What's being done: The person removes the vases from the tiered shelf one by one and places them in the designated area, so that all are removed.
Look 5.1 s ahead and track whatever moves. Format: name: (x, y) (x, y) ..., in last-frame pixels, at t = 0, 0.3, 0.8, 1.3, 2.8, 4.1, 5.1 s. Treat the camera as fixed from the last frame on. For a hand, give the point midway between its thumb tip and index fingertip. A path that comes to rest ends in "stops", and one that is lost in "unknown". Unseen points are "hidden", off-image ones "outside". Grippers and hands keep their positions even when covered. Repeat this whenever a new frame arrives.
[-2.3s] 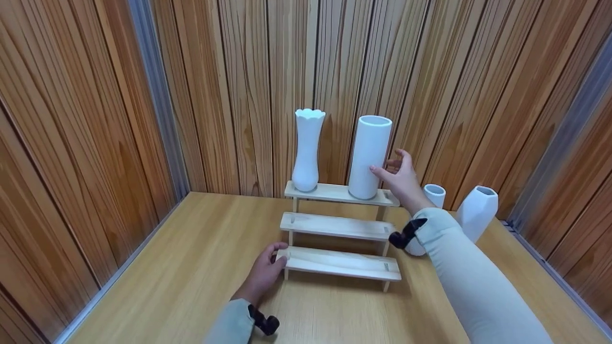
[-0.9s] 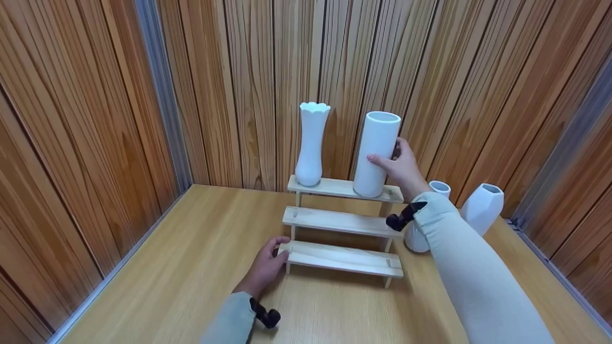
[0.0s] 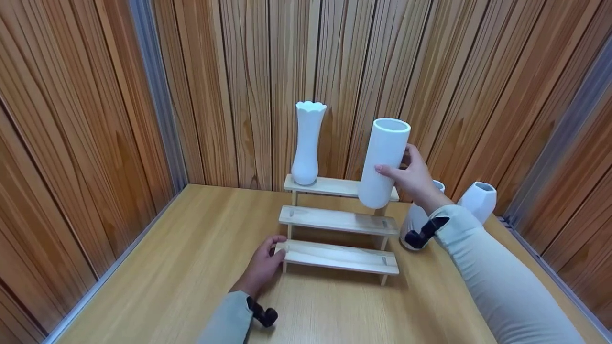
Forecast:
white cylindrical vase: (383, 163) (389, 168) (397, 179) (409, 187) (435, 221) (440, 246) (440, 249)
right hand: (392, 155) (399, 159) (409, 170) (420, 177) (447, 214) (453, 237) (452, 242)

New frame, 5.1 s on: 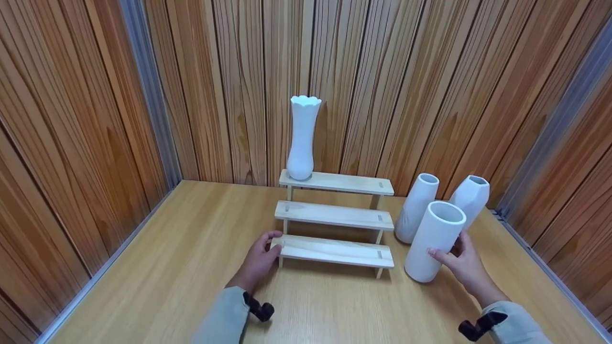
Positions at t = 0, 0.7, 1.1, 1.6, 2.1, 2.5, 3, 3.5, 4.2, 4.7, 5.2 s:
right hand: (446, 235) (447, 236) (453, 237) (454, 246) (417, 244) (388, 223) (366, 192) (349, 166) (328, 146) (316, 140) (309, 138)

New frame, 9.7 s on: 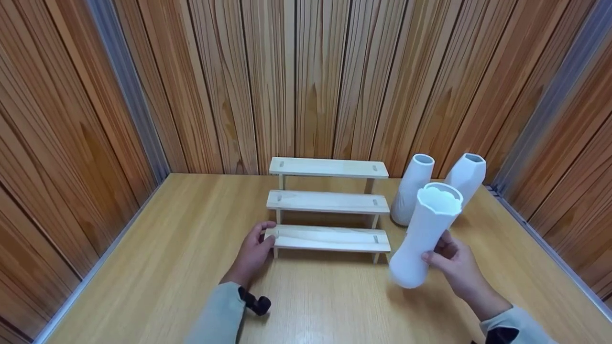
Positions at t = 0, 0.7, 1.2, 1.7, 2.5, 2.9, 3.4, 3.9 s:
white vase with scalloped rim: (424, 237) (460, 243) (476, 239) (482, 234) (479, 232) (479, 232) stops
right hand: (427, 239) (466, 246) (481, 240) (486, 234) (483, 233) (488, 226) (489, 224) (491, 222)

